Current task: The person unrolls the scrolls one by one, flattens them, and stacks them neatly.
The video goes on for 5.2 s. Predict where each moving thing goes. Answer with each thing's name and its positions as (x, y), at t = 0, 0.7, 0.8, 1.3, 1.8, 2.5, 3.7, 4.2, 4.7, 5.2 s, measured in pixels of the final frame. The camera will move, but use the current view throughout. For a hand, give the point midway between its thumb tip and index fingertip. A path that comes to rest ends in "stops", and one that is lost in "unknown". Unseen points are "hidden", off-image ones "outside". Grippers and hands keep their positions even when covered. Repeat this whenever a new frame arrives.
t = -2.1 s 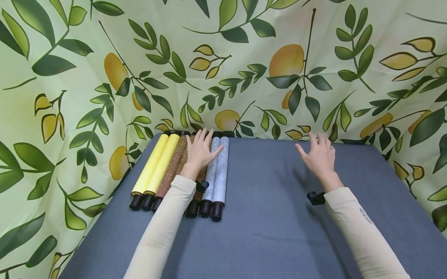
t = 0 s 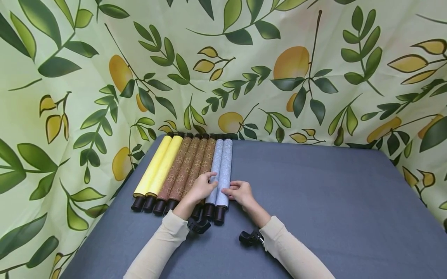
light blue patterned scroll: (220, 176) (229, 177) (232, 177) (245, 179) (260, 180) (263, 181) stops
left hand: (219, 179) (226, 187) (228, 187) (239, 191) (256, 193) (257, 193) (255, 193) (251, 191) stops
right hand: (227, 189) (238, 190) (241, 191) (255, 193) (271, 196) (276, 193) (282, 192) (285, 191) (288, 190) (292, 190)

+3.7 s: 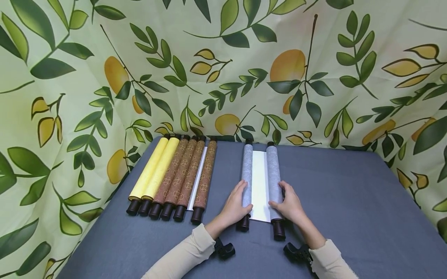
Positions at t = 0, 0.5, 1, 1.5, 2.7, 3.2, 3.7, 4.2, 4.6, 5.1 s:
left hand: (252, 196) (248, 193) (247, 193) (245, 193) (241, 189) (237, 189) (236, 188) (236, 188) (233, 187) (232, 185)
right hand: (279, 194) (282, 193) (285, 192) (288, 192) (292, 191) (298, 191) (297, 192) (302, 192) stops

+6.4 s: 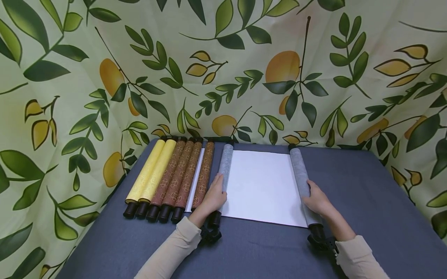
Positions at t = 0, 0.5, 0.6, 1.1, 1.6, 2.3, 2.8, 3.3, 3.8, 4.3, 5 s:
left hand: (225, 184) (226, 187) (225, 188) (224, 187) (222, 187) (218, 188) stops
right hand: (311, 189) (314, 191) (314, 192) (319, 191) (321, 191) (324, 193) (328, 193) (330, 193) (330, 195) (334, 194) (339, 196)

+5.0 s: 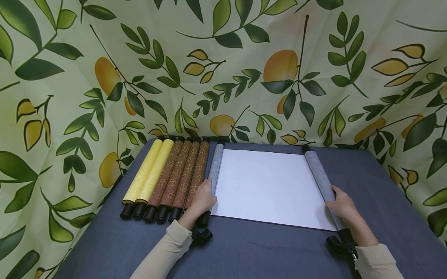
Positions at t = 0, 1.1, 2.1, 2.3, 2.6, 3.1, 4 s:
light blue patterned scroll: (268, 186) (272, 186) (274, 186) (274, 186) (275, 186) (277, 186) (280, 187)
right hand: (337, 195) (342, 192) (351, 196) (352, 195) (354, 193) (355, 194) (364, 195)

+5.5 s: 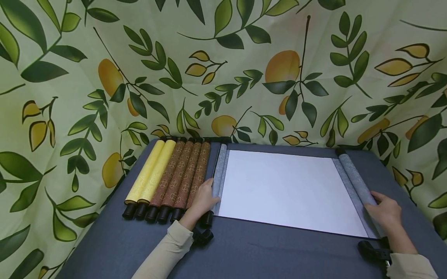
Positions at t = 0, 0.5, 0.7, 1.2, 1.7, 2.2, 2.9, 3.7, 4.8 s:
left hand: (217, 189) (216, 188) (216, 188) (219, 189) (220, 190) (216, 184) (194, 173) (187, 176) (191, 179)
right hand: (378, 198) (380, 198) (381, 198) (382, 198) (382, 199) (370, 193) (264, 189) (205, 195) (197, 196)

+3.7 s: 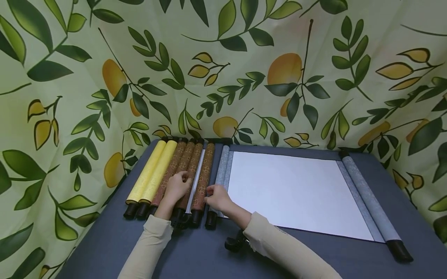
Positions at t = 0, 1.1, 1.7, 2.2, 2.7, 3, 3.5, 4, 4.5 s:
brown gold-patterned scroll: (196, 181) (197, 179) (201, 175) (208, 173) (215, 169) (222, 158) (250, 143) (262, 142) (264, 139)
left hand: (189, 177) (193, 179) (194, 180) (203, 181) (212, 184) (218, 177) (244, 162) (256, 159) (259, 161)
right hand: (206, 196) (199, 196) (206, 185) (218, 185) (229, 188) (238, 186) (257, 175) (268, 167) (271, 167)

